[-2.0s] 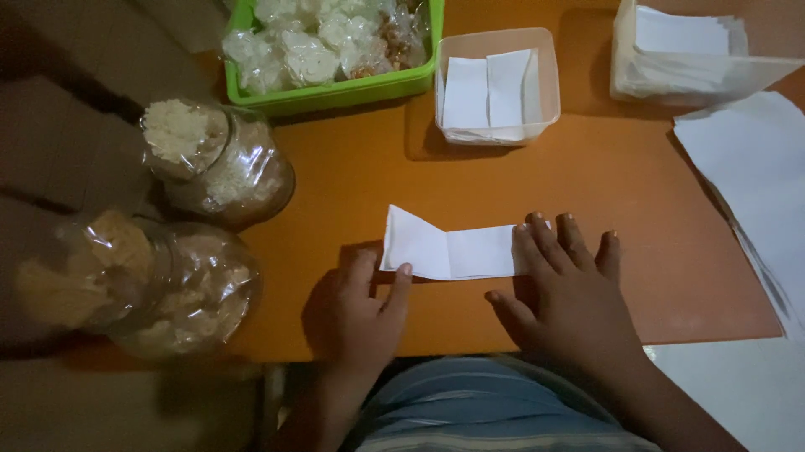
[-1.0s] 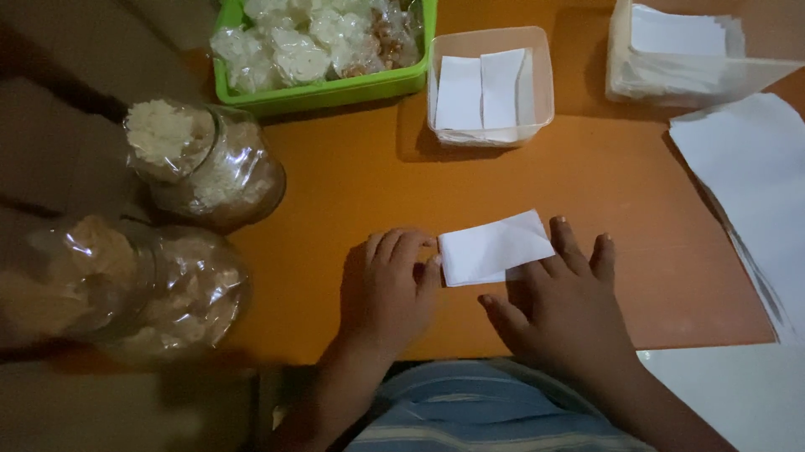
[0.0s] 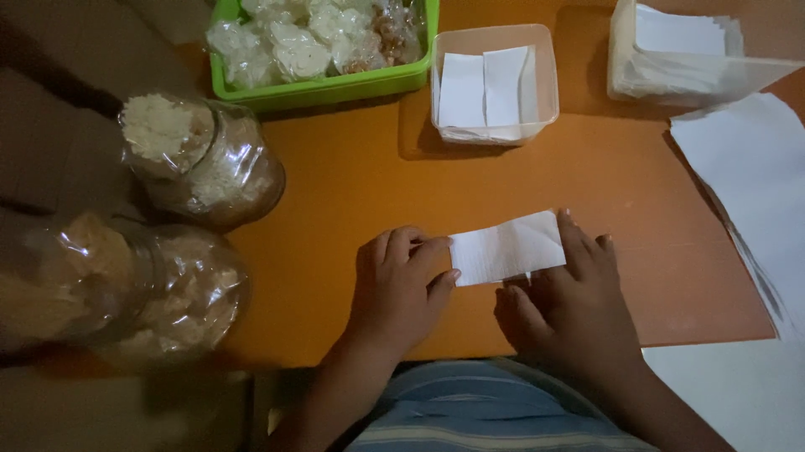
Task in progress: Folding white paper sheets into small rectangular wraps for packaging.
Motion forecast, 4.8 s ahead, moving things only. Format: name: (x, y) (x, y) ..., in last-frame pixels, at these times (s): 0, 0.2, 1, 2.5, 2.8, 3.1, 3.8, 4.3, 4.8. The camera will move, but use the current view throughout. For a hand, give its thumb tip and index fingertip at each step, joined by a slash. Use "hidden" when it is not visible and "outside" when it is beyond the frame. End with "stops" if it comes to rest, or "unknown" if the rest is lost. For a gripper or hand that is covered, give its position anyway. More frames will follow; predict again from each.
folded white paper wrap: (507, 249) (507, 253) (498, 251) (506, 253) (502, 252) (501, 248) (503, 250) (498, 255) (482, 275)
left hand: (451, 276)/(448, 245) (450, 276)/(448, 245) (455, 278)/(444, 243) (434, 267)/(452, 237) (434, 268)/(451, 238) (446, 271)/(455, 247) (448, 277)/(456, 243) (450, 265)/(442, 228) (448, 273)/(453, 266)
right hand: (513, 293)/(532, 273) (548, 286)/(576, 226) (450, 325)/(448, 243) (458, 350)/(459, 301) (465, 350)/(457, 281) (463, 345)/(458, 278) (454, 349)/(453, 276) (456, 355)/(451, 301) (470, 297)/(490, 231)

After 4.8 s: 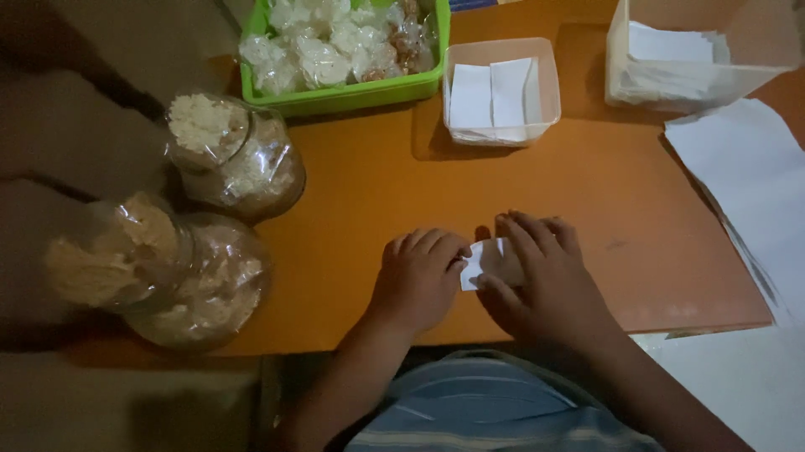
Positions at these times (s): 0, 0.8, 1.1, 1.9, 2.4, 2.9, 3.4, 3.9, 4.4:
folded white paper wrap: (492, 264) (501, 259) (518, 228) (496, 29) (496, 61) (495, 61) (492, 68) (492, 75) (494, 74)
left hand: (459, 262)/(464, 256) (486, 257)/(470, 235) (507, 215)/(483, 189) (493, 15)/outside (498, 52)/(486, 29) (478, 73)/(481, 55) (477, 61)/(478, 39) (475, 87)/(486, 58) (466, 80)/(469, 79)
right hand: (480, 282)/(499, 222) (514, 268)/(521, 251) (523, 222)/(534, 225) (504, 33)/(518, 28) (505, 71)/(518, 56) (498, 79)/(506, 70) (489, 90)/(491, 69) (501, 77)/(483, 75) (500, 85)/(492, 83)

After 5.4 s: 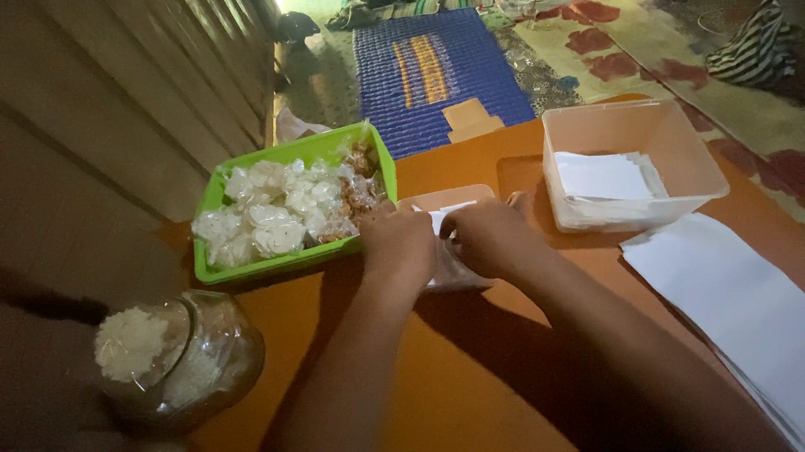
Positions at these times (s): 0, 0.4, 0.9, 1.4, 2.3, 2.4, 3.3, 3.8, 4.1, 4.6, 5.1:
white paper sheet: (729, 306) (729, 306) (729, 306) (729, 306) (729, 306) (729, 306) (723, 316) (723, 316) (719, 313) (722, 315) (739, 342)
left hand: (415, 233)/(420, 234) (414, 231)/(416, 224) (430, 240)/(425, 228) (449, 262)/(448, 235) (719, 407)/(774, 362) (742, 387)/(770, 328) (718, 338)/(656, 269) (708, 332)/(697, 303) (714, 321)/(707, 318) (720, 311)/(719, 314) (751, 336)/(765, 288)
right hand: (461, 244)/(453, 242) (454, 250)/(448, 248) (459, 252)/(458, 241) (474, 236)/(481, 241) (735, 411)/(742, 368) (778, 404)/(796, 372) (788, 386)/outside (777, 382)/(794, 372) outside outside outside

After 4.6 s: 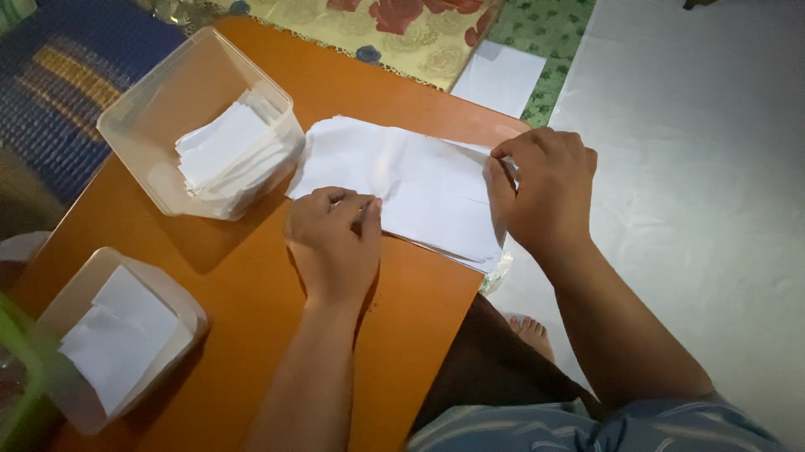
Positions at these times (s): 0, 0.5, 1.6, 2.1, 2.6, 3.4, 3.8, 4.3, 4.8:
white paper sheet: (400, 181) (406, 203) (406, 218) (417, 242) (465, 309) outside outside (257, 433) (256, 438)
left hand: (369, 199)/(371, 201) (390, 207)/(360, 169) (418, 217)/(388, 158) (404, 220)/(445, 198) (434, 308)/(460, 222) outside outside outside outside
right hand: (494, 163)/(499, 156) (466, 192)/(469, 200) (454, 210)/(455, 195) (450, 251)/(450, 253) (499, 260)/(495, 255) (159, 423)/(164, 430) (195, 394)/(175, 377) (234, 358)/(216, 341) (228, 363)/(220, 361)

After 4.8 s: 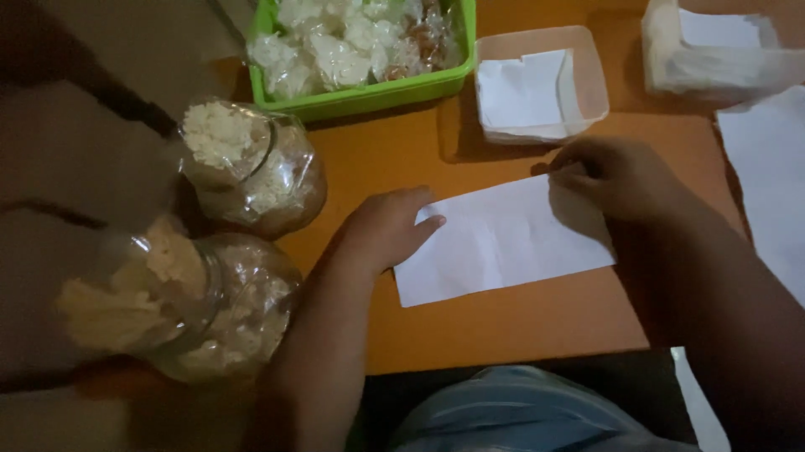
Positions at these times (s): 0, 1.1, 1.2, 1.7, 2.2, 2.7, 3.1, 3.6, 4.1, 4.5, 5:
left hand: (440, 219)/(421, 223) (439, 209)/(435, 202) (438, 209)/(429, 205) (433, 208)/(425, 180) (510, 264)/(493, 202) (505, 259)/(459, 194) (478, 246)/(434, 186) (465, 282)/(446, 251) (446, 283)/(445, 258) (446, 257)/(443, 254) (466, 286)/(449, 236)
right hand: (561, 175)/(554, 170) (565, 172)/(563, 166) (571, 170)/(563, 165) (575, 176)/(574, 169) (504, 252)/(500, 188) (503, 248)/(508, 183) (524, 235)/(541, 177) (527, 253)/(535, 263) (528, 254)/(548, 269) (538, 273)/(530, 253) (534, 262)/(550, 255)

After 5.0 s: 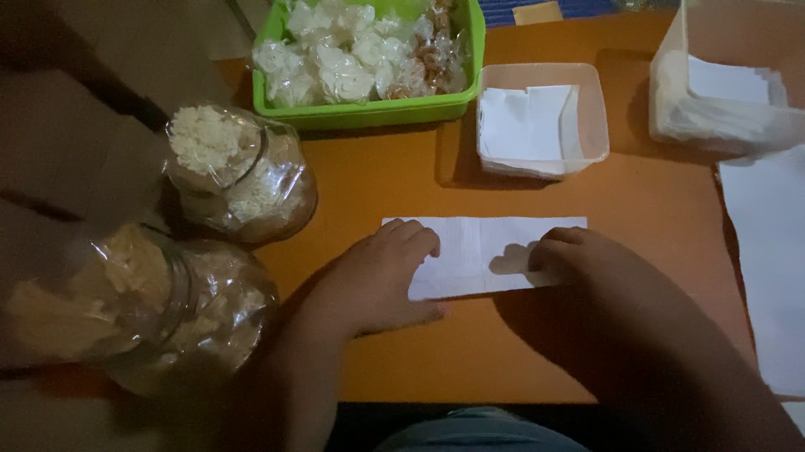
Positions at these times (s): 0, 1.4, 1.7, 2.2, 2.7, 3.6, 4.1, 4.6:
white paper sheet: (483, 256) (495, 239) (492, 240) (490, 237) (499, 220) (485, 251) (486, 263) (488, 262)
left hand: (444, 317)/(432, 263) (402, 247)/(402, 242) (392, 247)/(399, 245) (393, 243)/(400, 241) (390, 226)/(400, 202) (397, 226)/(386, 233) (399, 243)/(383, 235) (480, 300)/(485, 237)
right hand: (514, 302)/(532, 296) (575, 238)/(574, 212) (574, 232)/(572, 212) (573, 233)/(574, 218) (603, 203)/(607, 207) (579, 219)/(587, 223) (586, 219)/(593, 245) (519, 277)/(499, 226)

